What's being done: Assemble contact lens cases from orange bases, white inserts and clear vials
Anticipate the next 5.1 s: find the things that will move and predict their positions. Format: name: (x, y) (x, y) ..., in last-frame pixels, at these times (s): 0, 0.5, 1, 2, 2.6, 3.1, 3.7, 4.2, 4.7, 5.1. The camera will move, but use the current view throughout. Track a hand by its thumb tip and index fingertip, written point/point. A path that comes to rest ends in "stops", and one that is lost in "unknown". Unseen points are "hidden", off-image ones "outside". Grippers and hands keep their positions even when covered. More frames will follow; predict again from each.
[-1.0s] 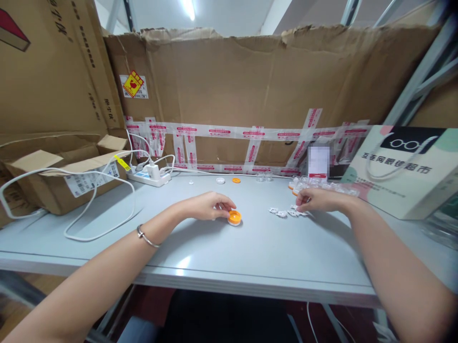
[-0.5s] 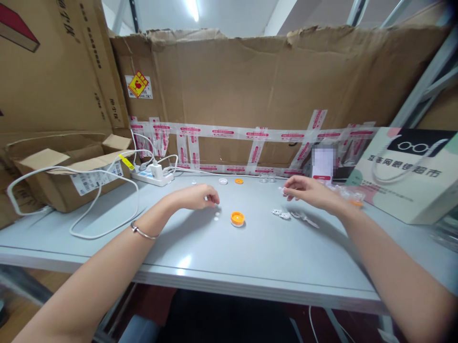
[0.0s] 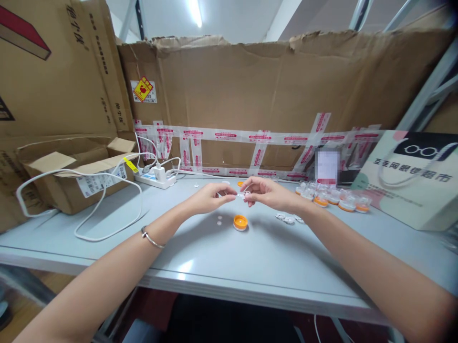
white lens holder stem: (243, 195) (243, 197) (241, 195) (253, 210) (250, 190) (246, 192) (246, 192) (246, 192) (246, 195) (239, 192)
white lens basket insert: (280, 216) (280, 216) (278, 215) (261, 210) (252, 190) (248, 192) (247, 192) (247, 192) (248, 195) (239, 192)
left hand: (234, 198)/(236, 199) (242, 205)/(239, 206) (241, 202)/(236, 205) (251, 217)/(256, 215) (248, 199)/(250, 195) (241, 198)/(236, 197) (238, 198)/(240, 200) (238, 200)/(241, 202) (248, 204)/(253, 188) (243, 200)/(239, 190)
right hand: (244, 198)/(243, 194) (248, 196)/(248, 194) (280, 220)/(284, 217) (258, 202)/(258, 209) (253, 190)/(248, 186) (251, 191)/(246, 190) (248, 195)/(243, 190) (246, 193)/(239, 190) (250, 194)/(243, 195) (281, 200)/(283, 201)

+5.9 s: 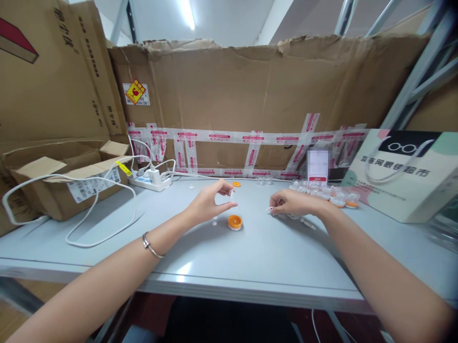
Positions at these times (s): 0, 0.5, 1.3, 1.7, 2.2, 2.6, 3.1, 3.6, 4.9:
white lens holder stem: (232, 193) (240, 203) (237, 198) (238, 198) (235, 197) (235, 198) (235, 198) (234, 201) (234, 207)
white lens basket insert: (232, 193) (240, 203) hidden hidden hidden hidden hidden hidden hidden
white lens basket insert: (270, 210) (246, 202) (238, 198) (238, 198) (236, 197) (236, 197) (236, 198) hidden hidden
left hand: (236, 205)/(234, 192) (242, 214)/(244, 201) (239, 207)/(242, 196) (238, 206)/(241, 196) (239, 206)/(241, 195) (239, 204)/(240, 194) (240, 206)/(241, 194) (242, 206)/(238, 200) (238, 221)/(232, 214)
right hand: (270, 212)/(274, 214) (250, 201)/(249, 203) (241, 194)/(236, 192) (241, 195)/(238, 191) (239, 196)/(236, 192) (239, 196)/(235, 193) (240, 196)/(236, 193) (236, 198)/(236, 196) (233, 209)/(233, 207)

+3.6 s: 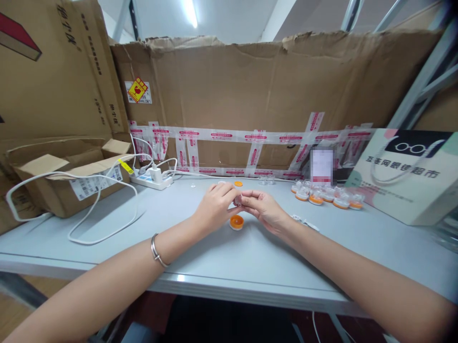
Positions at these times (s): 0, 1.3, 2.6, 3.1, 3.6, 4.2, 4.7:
orange round base: (237, 221) (235, 214) (236, 216) (236, 216) (236, 217) (236, 216) (232, 213)
left hand: (244, 206)/(241, 200) (240, 221)/(234, 214) (239, 222)/(236, 218) (236, 225)/(239, 216) (234, 213)/(238, 213) (240, 222)/(236, 216) (234, 221)/(234, 214)
right hand: (238, 197)/(238, 196) (235, 209)/(235, 207) (235, 214)/(235, 212) (235, 214)/(236, 213) (236, 212)/(235, 207) (260, 177)/(259, 176) (263, 176)/(264, 173)

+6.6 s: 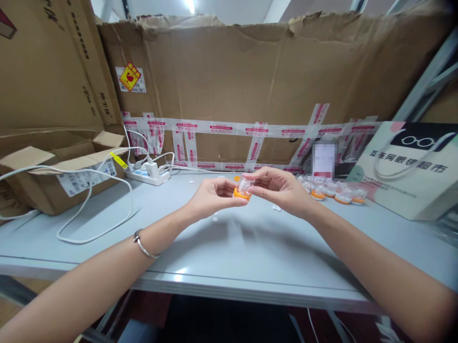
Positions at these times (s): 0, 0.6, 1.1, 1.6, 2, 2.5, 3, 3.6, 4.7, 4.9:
orange round base: (242, 194) (243, 193) (244, 195) (243, 197) (236, 184) (238, 186) (240, 189) (239, 189) (237, 194) (236, 193)
white lens holder stem: (243, 187) (246, 185) (247, 186) (246, 188) (235, 175) (238, 178) (237, 180) (236, 182) (233, 187) (232, 187)
clear plastic vial: (244, 185) (245, 184) (246, 184) (245, 186) (233, 174) (236, 177) (235, 179) (235, 181) (233, 186) (232, 186)
left hand: (247, 203)/(244, 192) (248, 198)/(245, 194) (250, 201)/(244, 194) (251, 203)/(246, 200) (242, 185)/(242, 185) (237, 185)/(244, 184) (238, 191)/(242, 185) (238, 193)/(241, 187) (239, 197)/(237, 193) (237, 199)/(236, 192)
right hand: (251, 190)/(247, 180) (251, 187)/(242, 176) (245, 199)/(238, 180) (244, 202)/(236, 181) (238, 197)/(246, 168) (240, 187)/(232, 187) (241, 190)/(233, 190) (241, 191)/(235, 192) (238, 196)/(236, 192) (238, 197)/(235, 193)

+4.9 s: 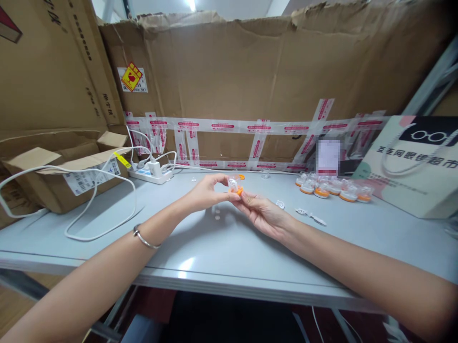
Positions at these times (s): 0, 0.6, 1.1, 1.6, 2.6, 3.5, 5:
orange round base: (238, 191) (234, 204) (234, 202) (236, 199) (234, 194) hidden (200, 202)
white lens holder stem: (233, 185) (232, 193) (225, 195) (218, 196) (218, 196) (218, 196) hidden
clear plastic vial: (233, 184) (233, 192) (230, 189) (212, 178) hidden hidden (207, 191)
white round bottom disc: hidden hidden hidden (236, 205) (236, 200) (236, 200) (241, 217)
left hand: (239, 197)/(238, 190) (239, 198)/(239, 192) (239, 188)/(231, 194) (222, 178)/(217, 181) (237, 202)/(239, 194) (229, 201)/(229, 192) (241, 221)/(243, 212)
right hand: (240, 195)/(236, 191) (236, 203)/(232, 200) (235, 199)/(232, 198) (237, 199)/(235, 199) (238, 198)/(234, 195) (240, 201)/(232, 194) (242, 219)/(241, 214)

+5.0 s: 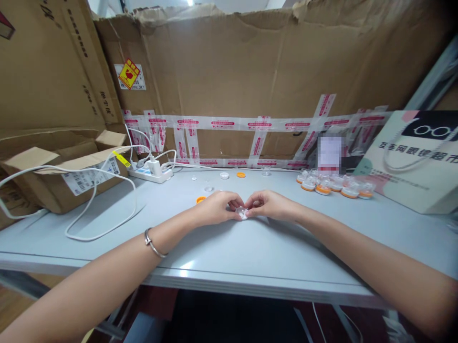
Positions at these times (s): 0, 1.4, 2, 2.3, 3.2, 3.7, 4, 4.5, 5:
orange round base: (201, 200) hidden hidden hidden hidden hidden hidden (205, 201) (228, 201)
left hand: (243, 219)/(245, 210) (237, 214)/(237, 213) (234, 215)/(236, 215) (232, 214)/(235, 215) (232, 216)/(235, 219) (230, 212)/(235, 214) (232, 216)/(236, 218) (202, 209)/(207, 199) (226, 204)/(233, 200)

